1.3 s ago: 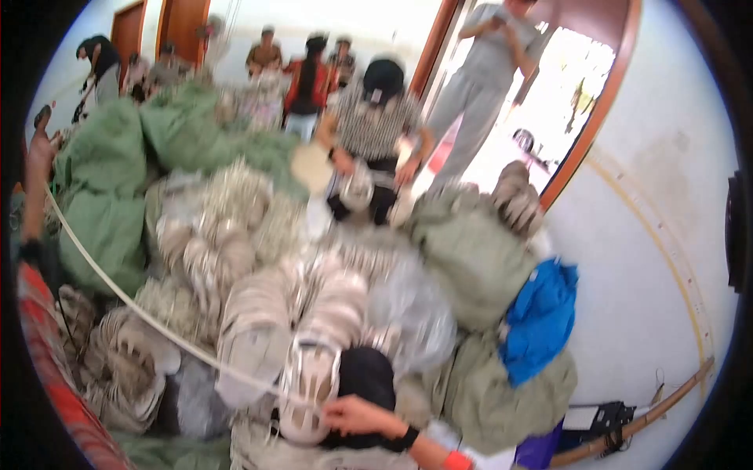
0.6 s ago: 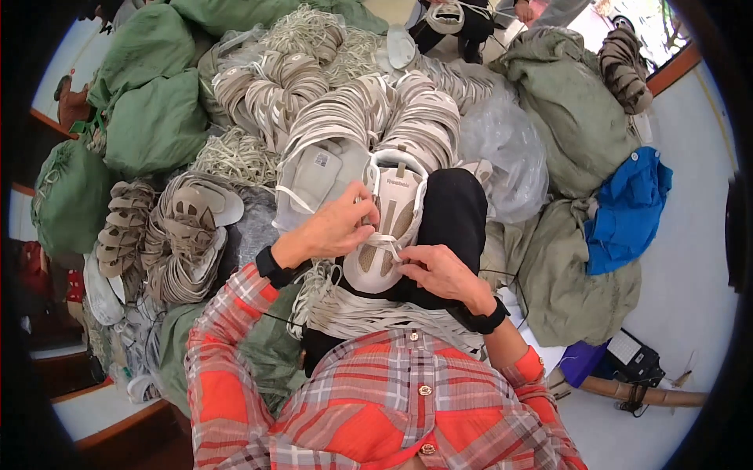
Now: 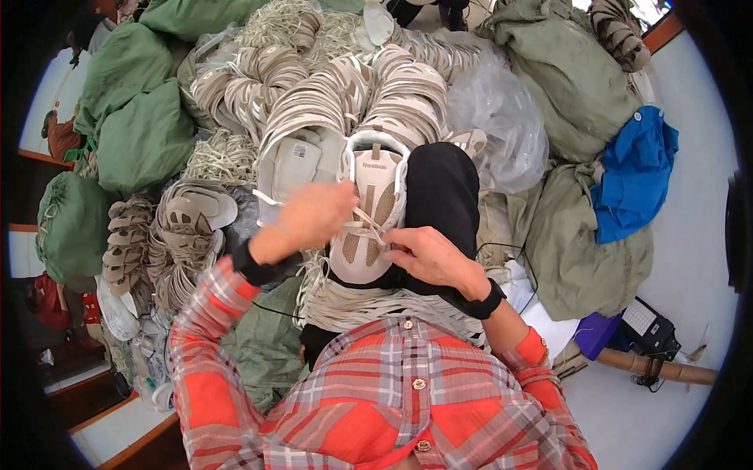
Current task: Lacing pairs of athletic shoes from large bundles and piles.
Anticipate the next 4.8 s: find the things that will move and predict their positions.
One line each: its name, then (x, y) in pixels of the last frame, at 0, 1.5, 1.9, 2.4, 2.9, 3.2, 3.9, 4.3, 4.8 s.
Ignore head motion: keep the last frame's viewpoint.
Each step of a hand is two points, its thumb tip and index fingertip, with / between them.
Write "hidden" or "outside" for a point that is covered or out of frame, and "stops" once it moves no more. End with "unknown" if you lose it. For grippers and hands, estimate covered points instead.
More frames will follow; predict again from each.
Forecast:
beige and white sneaker upper: (369, 211) (370, 207) (370, 207) (370, 207) (370, 207) (370, 207) (360, 208) (370, 210) (373, 175)
flat white shoelace: (367, 226) (314, 210) (304, 215) (286, 239) (267, 315) (253, 299) (352, 224) (354, 222) (346, 192)
left hand: (352, 202)/(340, 198) (270, 235)/(268, 246) (198, 300)/(204, 298) (188, 297)/(188, 298) (136, 297)/(136, 292) (188, 213)/(194, 210) (345, 231)/(342, 228) (351, 233)/(345, 242) (353, 227)/(354, 237)
right hand: (391, 255)/(386, 242) (280, 233)/(292, 242) (391, 146)/(397, 168) (423, 163)/(432, 181) (408, 317)/(403, 311) (315, 325)/(303, 317) (364, 228)/(360, 223) (362, 230)/(355, 228) (364, 223)/(368, 232)

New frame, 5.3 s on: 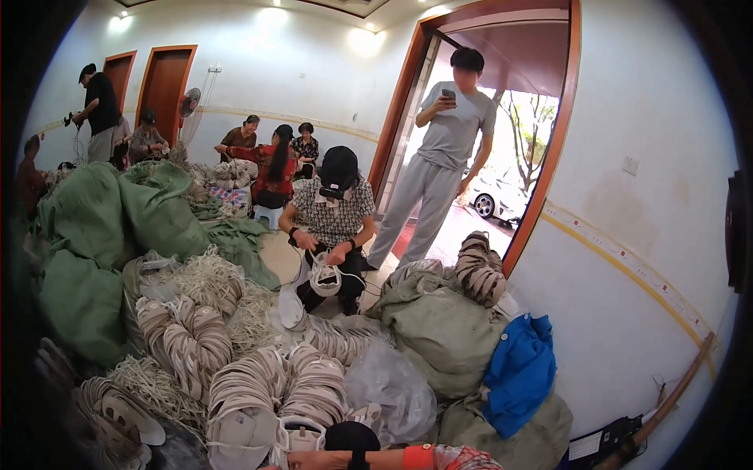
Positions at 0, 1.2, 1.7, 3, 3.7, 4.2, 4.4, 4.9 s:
beige and white sneaker upper: (299, 442) (294, 466) (298, 465) (296, 456) (296, 440) (301, 455) (293, 462) (295, 465)
flat white shoelace: (280, 449) (343, 465) (391, 468) outside (335, 468) (310, 463) (288, 469) outside
left hand: outside (227, 461)/(219, 443) outside/(266, 463) outside outside/(310, 467) (253, 404)/(251, 398) (244, 435)/(250, 443) (258, 449)/(263, 453)
right hand: (287, 424)/(288, 435) (509, 392)/(503, 390) (584, 382)/(584, 373) outside outside/(313, 468) outside/(332, 469) outside (326, 460)/(338, 457)

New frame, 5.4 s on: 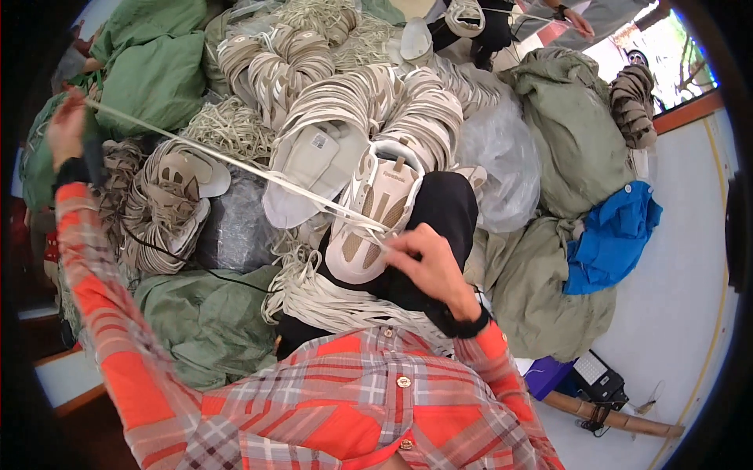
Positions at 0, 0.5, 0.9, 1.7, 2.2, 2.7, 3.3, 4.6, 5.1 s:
beige and white sneaker upper: (373, 214) (379, 198) (381, 211) (384, 212) (382, 212) (382, 212) (382, 212) (384, 213) (386, 217)
flat white shoelace: (271, 176) (229, 150) (365, 224) (365, 216) (379, 199) (451, 217) (472, 234) (410, 219) (410, 229)
left hand: (60, 108)/(65, 95) (94, 41)/(104, 33) (356, 199)/(358, 200) (365, 203)/(353, 209) (252, 158)/(264, 129) (340, 220)/(339, 204) (333, 205)/(343, 195) (401, 210)/(401, 204) (400, 221)/(398, 214)
right hand: (389, 258)/(391, 246) (315, 211)/(325, 217) (391, 218)/(393, 201) (380, 208)/(378, 208) (544, 212)/(539, 206) (653, 275)/(654, 261) (652, 293)/(652, 292) (419, 225)/(419, 220) (421, 222)/(419, 226)

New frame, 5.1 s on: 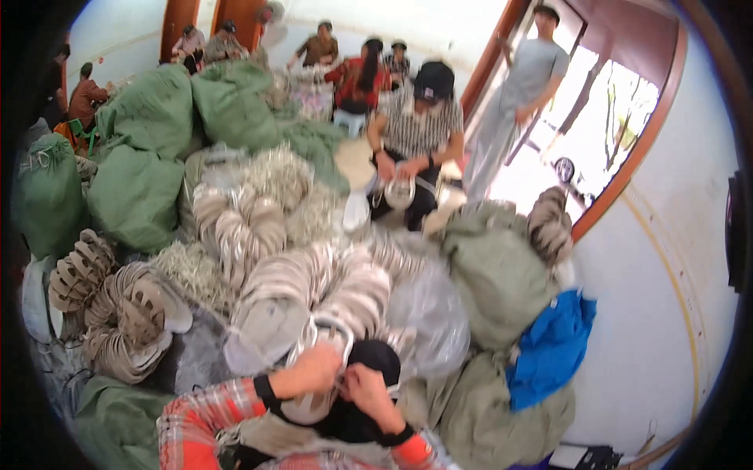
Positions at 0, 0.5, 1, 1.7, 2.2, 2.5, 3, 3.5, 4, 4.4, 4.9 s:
flat white shoelace: (339, 378) (330, 374) (328, 373) (337, 378) (334, 382) (339, 381) (332, 378) (300, 341) (296, 348) (319, 368) (311, 365)
left hand: (329, 373)/(327, 367) (328, 352)/(332, 346) (311, 335)/(314, 329) (327, 368)/(331, 359) (317, 372)/(317, 368) (318, 372)/(320, 366) (324, 367)/(330, 359) (193, 241)/(197, 237) (216, 287)/(217, 276) (308, 362)/(308, 353) (290, 356)/(287, 350)
right hand: (347, 372)/(346, 375) (352, 350)/(355, 340) (337, 344)/(337, 335) (338, 397)/(342, 393) (346, 395)/(349, 394) (359, 393)/(361, 392) (339, 390)/(345, 386) (348, 401)/(356, 396) (349, 366)/(349, 362) (341, 372)/(342, 368) (336, 361)/(336, 357)

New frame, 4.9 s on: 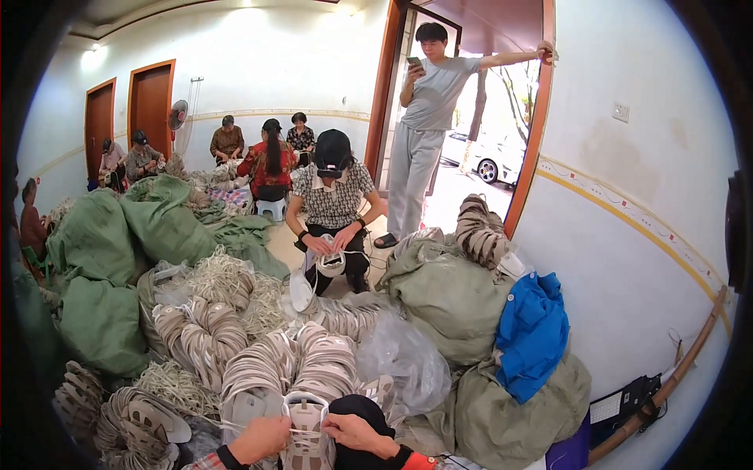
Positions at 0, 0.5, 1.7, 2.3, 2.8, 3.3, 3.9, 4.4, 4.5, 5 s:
flat white shoelace: (305, 437) (287, 439) (203, 448) (292, 428) (298, 442) (297, 438) (312, 418) (351, 420) (334, 423) (318, 427)
left hand: (284, 435)/(280, 431) (278, 436)/(275, 436) (118, 405)/(121, 408) (269, 419)/(268, 421) (286, 427)/(281, 427) (287, 432)/(285, 439) (252, 431)/(251, 415) (304, 432)/(304, 418) (308, 432)/(307, 421) (288, 425)/(292, 415)
right hand: (325, 428)/(324, 424) (289, 434)/(291, 439) (273, 469)/(282, 469) (318, 417)/(312, 412) (303, 426)/(301, 421) (308, 419)/(308, 418) (431, 374)/(426, 373) (438, 385)/(435, 381) (379, 402)/(376, 396) (343, 419)/(341, 416)

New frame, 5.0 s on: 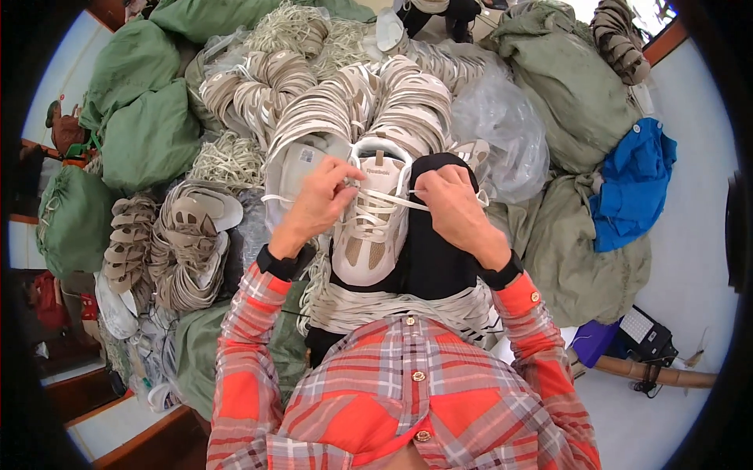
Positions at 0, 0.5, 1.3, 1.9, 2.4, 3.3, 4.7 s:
flat white shoelace: (391, 199) (432, 239) (360, 215) (347, 223) (383, 247) (397, 258) (398, 243)
left hand: (349, 192)/(358, 177) (375, 195)/(374, 184) (347, 193)/(349, 198) (382, 239)/(374, 250) (380, 264)/(369, 265) (443, 337)/(434, 331) (368, 204)/(366, 192)
right hand: (428, 191)/(427, 186) (473, 77)/(470, 73) (375, 210)/(384, 208) (369, 211)/(383, 213) (389, 241)/(390, 250) (338, 206)/(346, 219) (393, 202)/(394, 195)

